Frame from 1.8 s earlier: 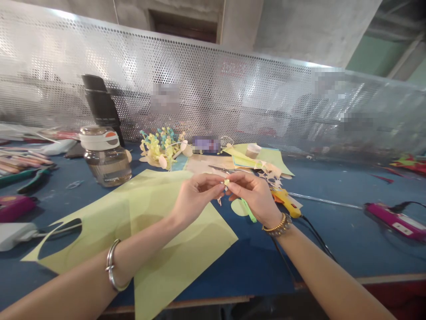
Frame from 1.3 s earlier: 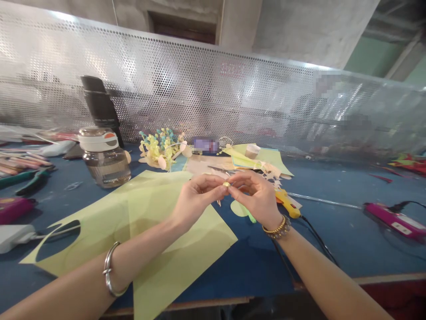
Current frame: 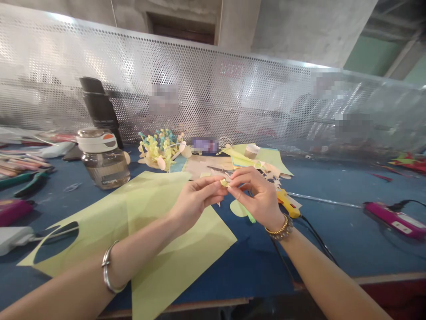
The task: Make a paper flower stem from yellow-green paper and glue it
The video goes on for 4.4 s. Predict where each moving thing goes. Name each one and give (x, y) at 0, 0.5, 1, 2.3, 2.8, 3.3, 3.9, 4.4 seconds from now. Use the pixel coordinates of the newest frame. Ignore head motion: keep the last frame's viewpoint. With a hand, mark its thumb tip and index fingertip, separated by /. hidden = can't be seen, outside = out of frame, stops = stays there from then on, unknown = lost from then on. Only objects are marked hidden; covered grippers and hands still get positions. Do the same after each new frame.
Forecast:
left hand: (222, 184)/(225, 181) (221, 182)/(226, 185) (223, 184)/(227, 189) (227, 192)/(226, 183) (225, 193)/(224, 181) (222, 193)/(223, 183) (218, 190)/(222, 173) (224, 191)/(226, 177)
right hand: (232, 189)/(230, 188) (233, 188)/(232, 188) (230, 189)/(228, 183) (231, 189)/(229, 182) (230, 188)/(224, 183) (228, 191)/(225, 184) (223, 193)/(219, 180) (227, 188)/(222, 185)

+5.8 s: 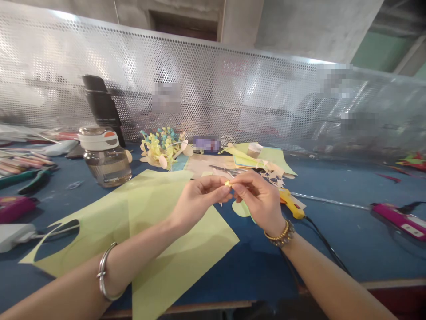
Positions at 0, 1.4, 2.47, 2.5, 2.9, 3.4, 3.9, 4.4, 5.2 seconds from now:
small rolled yellow-green paper piece: (228, 183) (220, 182) (219, 181) (219, 181) (220, 181) (218, 180) (227, 185) (230, 187) (231, 195)
yellow hot glue gun: (289, 202) (287, 191) (265, 187) (265, 187) (266, 187) (277, 181) (297, 208) stops
left hand: (231, 188)/(233, 187) (225, 185)/(222, 187) (222, 184)/(219, 185) (222, 184)/(219, 185) (222, 185)/(220, 185) (222, 182)/(220, 183) (228, 189)/(228, 187) (230, 190)/(233, 189) (234, 198)/(237, 196)
right hand: (235, 185)/(231, 184) (285, 193)/(285, 199) (253, 200)/(254, 207) (253, 200)/(255, 207) (253, 199)/(255, 208) (264, 191)/(261, 199) (271, 182)/(274, 188) (232, 185)/(231, 185) (233, 195)/(233, 192)

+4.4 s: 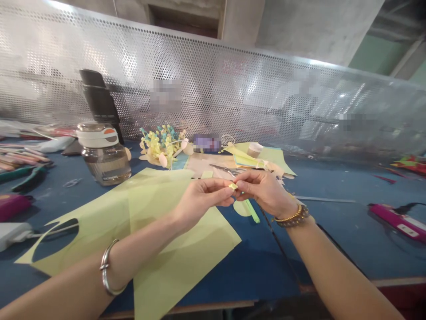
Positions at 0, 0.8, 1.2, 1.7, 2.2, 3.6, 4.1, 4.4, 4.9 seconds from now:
small rolled yellow-green paper piece: (233, 187) (234, 194) (234, 195) (235, 195) (234, 191) (225, 174) (225, 180) stops
yellow hot glue gun: (299, 208) (299, 208) (299, 208) (299, 208) (299, 208) (299, 208) (293, 204) (299, 199) (273, 169)
left hand: (233, 190)/(236, 189) (237, 198)/(240, 196) (237, 199)/(239, 196) (236, 197)/(241, 195) (236, 194)/(240, 192) (230, 179)/(226, 177) (226, 183)/(225, 181) (222, 185)/(224, 179) (221, 183)/(223, 178)
right hand: (236, 184)/(234, 184) (236, 195)/(236, 191) (237, 195)/(236, 192) (236, 193)/(236, 191) (235, 188)/(234, 187) (247, 188)/(248, 191) (288, 206)/(301, 211) (300, 203)/(298, 207) (259, 181)/(255, 186)

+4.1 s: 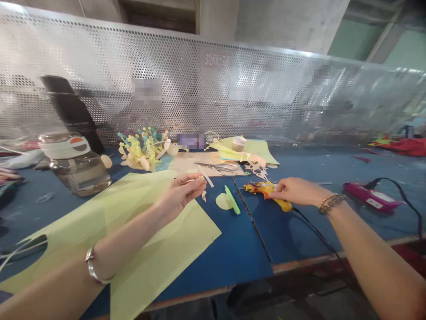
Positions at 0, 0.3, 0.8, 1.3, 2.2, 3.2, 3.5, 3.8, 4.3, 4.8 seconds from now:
yellow hot glue gun: (270, 193) (274, 187) (235, 162) (241, 170) (237, 175) stops
left hand: (203, 180)/(203, 178) (200, 182)/(202, 176) (199, 181)/(201, 175) (193, 174)/(197, 169) stops
right hand: (268, 195)/(280, 199) (277, 191)/(278, 195) (231, 175)/(229, 180) (236, 180)/(233, 178) (228, 188)/(233, 196) (228, 188)/(234, 198) (228, 188)/(233, 196) (228, 188)/(234, 197) (228, 188)/(236, 199) (228, 189)/(239, 200)

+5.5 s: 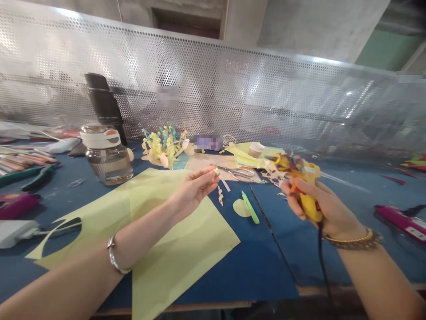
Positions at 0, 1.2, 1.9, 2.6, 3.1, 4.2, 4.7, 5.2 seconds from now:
small rolled yellow-green paper piece: (216, 171) (208, 165) (211, 168) (184, 142) (185, 148) (151, 132) (169, 145) (191, 154)
yellow hot glue gun: (301, 178) (311, 211) stops
large yellow-green paper sheet: (178, 244) (178, 244) (178, 244) (178, 244) (178, 244) (226, 237) (242, 250) (232, 255)
left hand: (214, 173)/(216, 171) (207, 167)/(206, 164) (210, 169)/(209, 168) (184, 148)/(182, 144) (186, 152)/(184, 149) (152, 132)/(147, 129) (174, 146)/(169, 144) (193, 156)/(192, 154)
right hand: (295, 182)/(288, 191) (249, 202)/(244, 205) (219, 182)/(224, 186) (210, 198)/(209, 199) (214, 199)/(213, 195) (227, 208)/(226, 206) (270, 261)/(268, 258) unknown

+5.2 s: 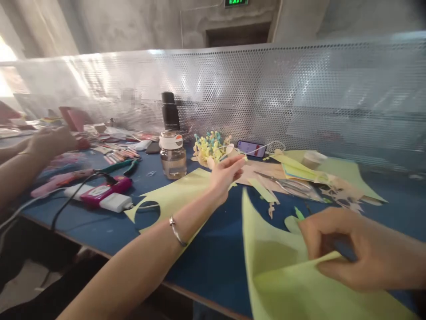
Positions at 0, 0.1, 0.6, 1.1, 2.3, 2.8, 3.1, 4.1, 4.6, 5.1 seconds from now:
small rolled yellow-green paper piece: (245, 157) (241, 155) (246, 145) (266, 177) (259, 168) (260, 170) (265, 175) (273, 177) (275, 180) (277, 181)
large yellow-green paper sheet: (307, 281) (305, 282) (243, 261) stops
small twisted pale pink paper piece: (272, 210) (272, 210) (272, 210) (272, 210) (288, 183) (290, 183) stops
left hand: (248, 159)/(245, 157) (245, 157)/(241, 155) (246, 147)/(243, 142) (271, 179)/(268, 178) (260, 171)/(258, 168) (258, 171)/(259, 169) (264, 177)/(265, 175) (273, 180)/(273, 177) (273, 182)/(274, 178) (275, 183)/(276, 180)

